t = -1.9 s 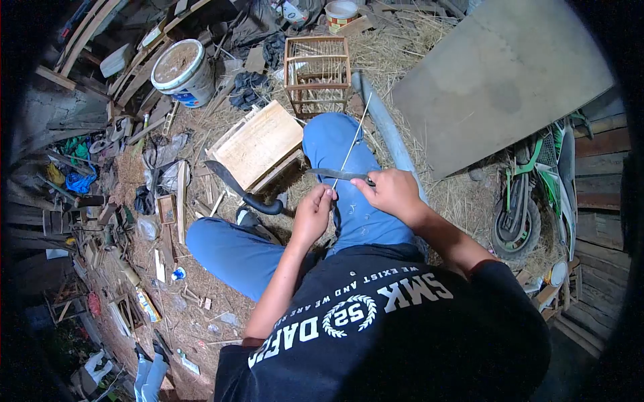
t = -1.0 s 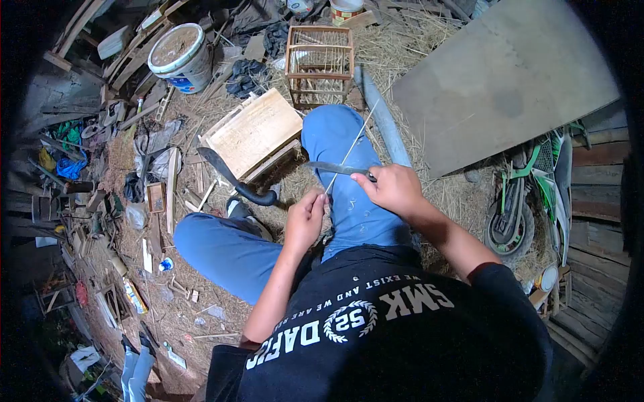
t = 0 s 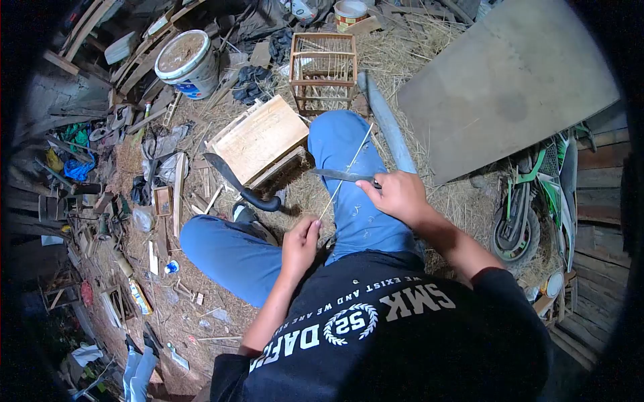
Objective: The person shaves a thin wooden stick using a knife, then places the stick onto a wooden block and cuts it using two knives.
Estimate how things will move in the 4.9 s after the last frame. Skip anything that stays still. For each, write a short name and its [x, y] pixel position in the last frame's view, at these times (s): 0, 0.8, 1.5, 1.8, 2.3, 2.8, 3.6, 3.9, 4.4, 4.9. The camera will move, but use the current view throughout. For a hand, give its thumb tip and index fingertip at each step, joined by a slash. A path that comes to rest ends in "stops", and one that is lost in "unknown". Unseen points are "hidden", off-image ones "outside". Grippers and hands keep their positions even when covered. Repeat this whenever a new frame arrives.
thin wooden stick: [347, 170] [348, 170] [360, 169] [359, 169] [336, 194] [350, 183] [358, 175] [335, 199] [357, 176] [358, 170]
small black-handled knife: [352, 178] [351, 177] [359, 178] [357, 178] [363, 175] [359, 178] [360, 178] [365, 170] [360, 176] [359, 179]
left hand: [316, 223]/[318, 226] [336, 192]/[337, 197] [348, 188]/[346, 195] [345, 188]/[342, 196] [322, 217]/[321, 224] [337, 202]/[332, 210] [345, 195]/[341, 204] [323, 220]/[320, 229] [344, 195]/[340, 204] [348, 189]/[347, 197]
right hand: [361, 185]/[384, 192] [361, 186]/[384, 193] [367, 186]/[388, 195] [365, 186]/[387, 193] [372, 183]/[390, 195] [369, 186]/[390, 195] [368, 186]/[388, 193] [373, 180]/[390, 191] [369, 184]/[388, 193] [366, 187]/[387, 196]

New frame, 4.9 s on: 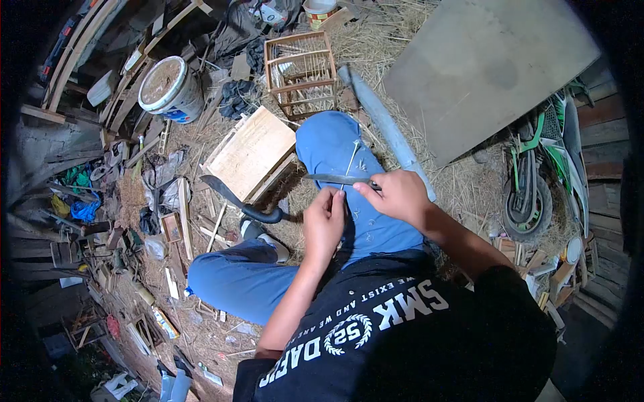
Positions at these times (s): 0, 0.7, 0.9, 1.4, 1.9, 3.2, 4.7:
thin wooden stick: [347, 172] [336, 184] [348, 174] [350, 169] [347, 170] [354, 173] [355, 158]
small black-handled knife: [349, 181] [362, 157] [367, 152] [373, 129] [383, 123] [357, 183] [351, 187]
left hand: [339, 193]/[341, 201] [327, 204]/[334, 213] [339, 199]/[346, 208] [336, 201]/[341, 208] [327, 209]/[328, 214] [331, 220]/[331, 228] [338, 205]/[341, 214]
right hand: [357, 188]/[382, 193] [372, 165]/[388, 186] [371, 160]/[382, 184] [357, 142]/[362, 149] [370, 126]/[371, 135] [365, 191]/[388, 193] [361, 194]/[384, 197]

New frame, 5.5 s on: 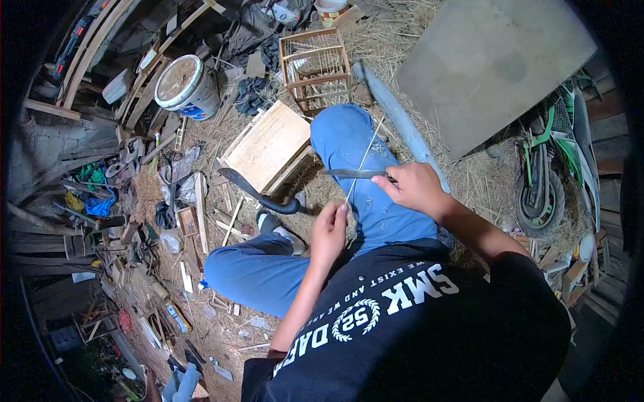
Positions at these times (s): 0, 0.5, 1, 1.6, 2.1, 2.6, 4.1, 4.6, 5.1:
thin wooden stick: [364, 159] [353, 183] [356, 177] [366, 156] [339, 202] [369, 139] [363, 163] [356, 179] [366, 158]
small black-handled knife: [365, 175] [369, 167] [367, 171] [367, 171] [373, 164] [364, 178] [369, 169] stops
left hand: [344, 206]/[347, 211] [331, 227]/[333, 233] [336, 226]/[339, 230] [348, 205]/[349, 208] [322, 249]/[324, 252] [354, 187]/[359, 195] [343, 211]/[346, 216] [335, 229]/[339, 233] [347, 205]/[351, 213]

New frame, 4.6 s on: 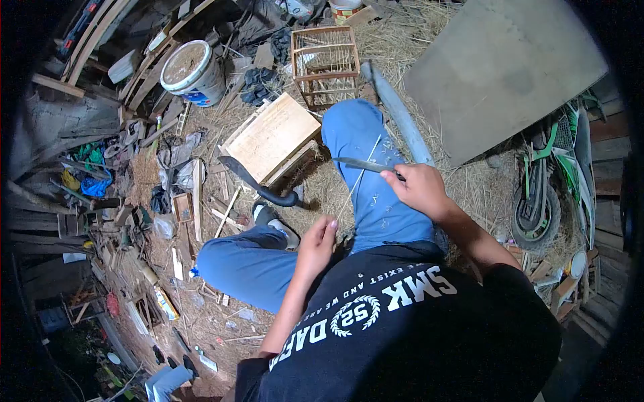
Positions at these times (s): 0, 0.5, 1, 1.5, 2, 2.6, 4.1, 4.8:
thin wooden stick: [359, 176] [371, 155] [337, 203] [376, 137] [337, 209] [377, 137] [266, 171] [256, 135]
small black-handled knife: [374, 168] [373, 167] [378, 161] [369, 171] [377, 162] [371, 171] [254, 114] [260, 56]
left hand: [334, 223]/[338, 228] [348, 201]/[351, 209] [315, 247]/[318, 250] [354, 186]/[354, 189] [313, 252]/[316, 253] [354, 185]/[353, 186] [273, 222]/[285, 228] [262, 190]/[270, 189]
right hand: [385, 174]/[404, 183] [381, 177]/[404, 182] [387, 170]/[406, 179] [379, 179]/[402, 184] [386, 172]/[406, 180] [381, 178]/[404, 185] [251, 141]/[260, 149] [253, 93]/[259, 96]

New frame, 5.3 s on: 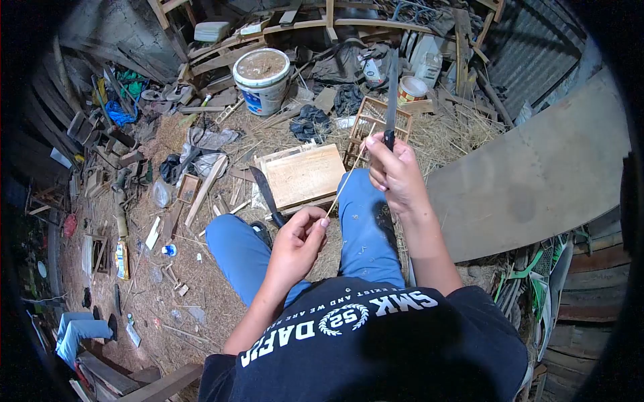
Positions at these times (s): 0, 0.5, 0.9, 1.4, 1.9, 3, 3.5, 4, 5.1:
thin wooden stick: [350, 172] [359, 175] [383, 201] [384, 203] [383, 203] [377, 214] [388, 205] [383, 212] [345, 243]
small black-handled knife: [390, 119] [398, 126] [411, 177] [375, 221] [383, 214] [373, 223] [374, 225] [374, 227] [382, 223]
left hand: [327, 221]/[328, 221] [334, 218]/[335, 220] [348, 231]/[346, 234] [355, 230]/[352, 234] [357, 230]/[355, 233] [348, 241]/[348, 246] [361, 231]/[360, 237] [353, 237]/[352, 242] [315, 261]/[312, 266]
right hand: [369, 141]/[371, 147] [378, 148]/[379, 153] [407, 180]/[402, 190] [381, 227]/[392, 234] [388, 222]/[401, 231] [380, 231]/[393, 239] [380, 232]/[393, 240] [381, 234]/[394, 241] [387, 231]/[399, 243]

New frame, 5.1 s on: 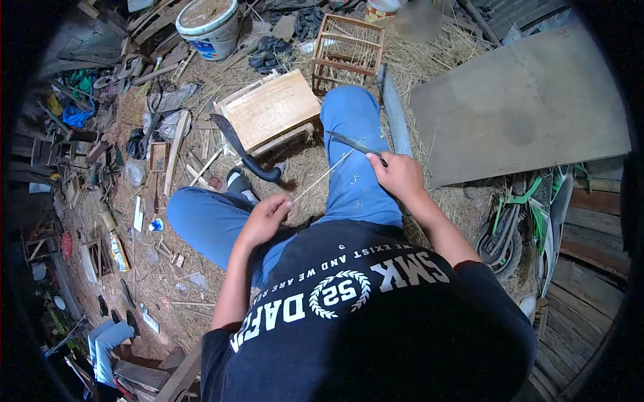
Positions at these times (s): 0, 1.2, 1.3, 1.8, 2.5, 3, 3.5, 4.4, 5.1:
thin wooden stick: [322, 178] [209, 129] [208, 126] [221, 131] [228, 120] [250, 107] [256, 103] [351, 105] [369, 138]
small black-handled knife: [362, 149] [323, 120] [325, 116] [362, 107] [405, 81] [415, 81] [432, 68] [459, 74] [387, 140]
left hand: [290, 204]/[290, 210] [230, 134]/[234, 130] [221, 131]/[227, 128] [146, 141]/[150, 136] [141, 150]/[140, 142] [154, 147]/[154, 139] [166, 146]/[166, 141] [296, 143]/[293, 139] [334, 174]/[333, 176]
right hand: [369, 158]/[385, 169] [306, 147]/[312, 156] [310, 145]/[315, 155] [343, 133]/[347, 138] [384, 96]/[373, 108] [363, 97]/[352, 97] [371, 74]/[357, 71] [418, 76]/[405, 79] [392, 146]/[389, 155]

